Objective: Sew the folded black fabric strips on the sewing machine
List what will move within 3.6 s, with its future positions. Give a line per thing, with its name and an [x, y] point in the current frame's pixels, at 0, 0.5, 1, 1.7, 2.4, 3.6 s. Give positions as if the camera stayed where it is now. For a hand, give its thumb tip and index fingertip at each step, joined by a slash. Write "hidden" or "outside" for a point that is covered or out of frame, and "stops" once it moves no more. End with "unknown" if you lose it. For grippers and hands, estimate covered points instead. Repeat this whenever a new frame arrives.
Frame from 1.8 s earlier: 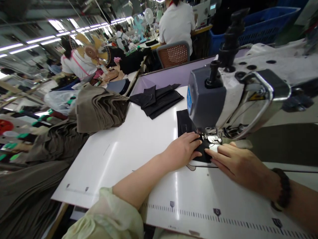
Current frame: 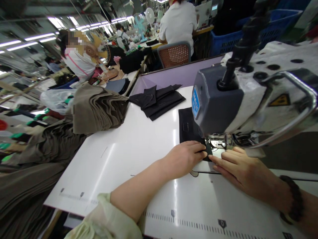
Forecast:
folded black fabric strip: [192, 134] [189, 124] [190, 123] [174, 151] [176, 155] [176, 136]
left hand: [207, 159]/[206, 156] [204, 148]/[204, 145] [202, 146]/[201, 145] [207, 159]/[201, 154] [210, 175]/[204, 170] [203, 155]/[204, 151]
right hand: [217, 165]/[211, 159] [214, 159]/[209, 149] [214, 158]/[208, 151] [213, 159]/[206, 150] [222, 172]/[213, 168] [215, 161]/[209, 150]

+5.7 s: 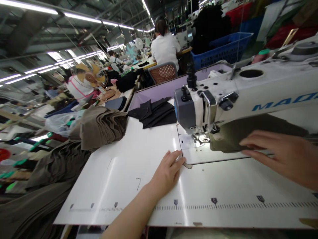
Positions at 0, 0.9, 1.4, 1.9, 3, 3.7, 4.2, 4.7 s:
dark olive fabric piece: [253, 131] [253, 131] [252, 133] [265, 172] [239, 136] stops
left hand: [178, 167]/[186, 160] [178, 166]/[187, 159] [179, 165]/[186, 159] [232, 198]/[241, 182] [156, 178]/[154, 161] [158, 176]/[160, 166] stops

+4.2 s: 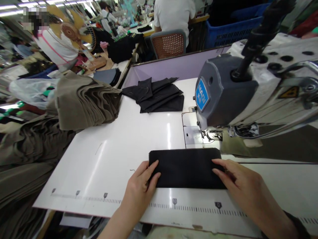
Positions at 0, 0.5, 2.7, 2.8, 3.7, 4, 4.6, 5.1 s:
folded black fabric strip: [185, 168] [185, 168] [188, 170] [190, 169] [185, 166] [184, 167] [185, 147] [188, 140]
left hand: [156, 171]/[159, 161] [155, 171]/[158, 160] [156, 165]/[158, 161] [159, 166]/[164, 161] [183, 166]/[178, 147] [168, 167]/[156, 146] [182, 149]/[188, 139] [199, 162]/[195, 140]

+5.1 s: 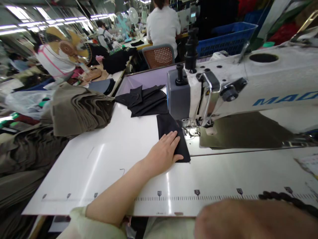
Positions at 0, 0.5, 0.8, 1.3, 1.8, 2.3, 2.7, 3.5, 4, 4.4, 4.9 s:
folded black fabric strip: [173, 138] [176, 132] [176, 131] [177, 130] [177, 130] [177, 129] [177, 131] [173, 121] [173, 121] [163, 142] [166, 150]
left hand: [182, 157]/[179, 138] [187, 150]/[182, 134] [186, 150]/[182, 133] [186, 149]/[183, 132] [185, 148]/[184, 131] [185, 147]/[183, 131] [187, 151]/[186, 149] [183, 139]/[185, 135] [183, 139]/[184, 135] [188, 157]/[182, 154] [187, 162]/[188, 160]
right hand: [206, 233]/[194, 230] [223, 143]/[216, 129] [195, 148]/[193, 146] [194, 149]/[190, 144] [194, 148]/[189, 143] [194, 146]/[189, 141] [193, 151]/[190, 150] [192, 146]/[188, 140] [192, 146]/[188, 139] [193, 145]/[187, 139] [194, 157]/[193, 160]

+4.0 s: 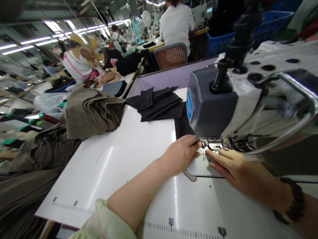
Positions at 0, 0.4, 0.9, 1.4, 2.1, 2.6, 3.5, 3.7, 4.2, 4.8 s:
folded black fabric strip: [186, 127] [174, 151] [178, 162] [176, 150] [173, 138] [171, 138] [156, 144] [191, 166] [191, 154] [192, 142]
left hand: [201, 153]/[202, 147] [209, 180]/[199, 172] [208, 188]/[207, 182] [203, 171]/[206, 163] [199, 151]/[200, 148] [199, 151]/[198, 149] [147, 146]/[159, 123] [160, 153]/[162, 133] [206, 175]/[199, 158] [205, 158]/[199, 145]
right hand: [213, 163]/[206, 153] [214, 163]/[206, 153] [219, 183]/[216, 184] [215, 171]/[210, 165] [214, 163]/[206, 154] [213, 162]/[206, 154] [214, 163]/[208, 155] [214, 162]/[208, 155] [216, 182]/[211, 176] [215, 166]/[209, 158]

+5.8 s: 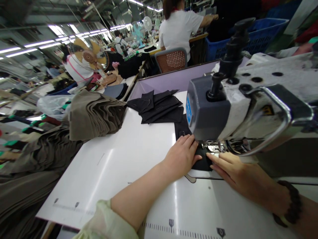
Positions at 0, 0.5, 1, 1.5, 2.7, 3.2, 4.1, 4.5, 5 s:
folded black fabric strip: [191, 139] [190, 141] [185, 129] [184, 129] [179, 167] [175, 154] [171, 139] [163, 121] [161, 115]
dark olive fabric piece: [289, 157] [289, 157] [289, 157] [289, 157] [289, 157] [289, 157] [289, 157] [289, 157] [304, 155]
left hand: [203, 157]/[198, 147] [204, 169]/[201, 167] [200, 154]/[199, 151] [200, 153]/[199, 149] [206, 187]/[207, 178] [202, 173]/[204, 164] [198, 154]/[199, 149] [169, 133]/[173, 128] [181, 172]/[187, 160]
right hand: [214, 163]/[208, 157] [215, 172]/[211, 170] [211, 165]/[206, 155] [211, 165]/[205, 154] [217, 184]/[216, 184] [214, 175]/[210, 170] [211, 166]/[205, 155] [239, 164]/[246, 167] [255, 162]/[263, 168]

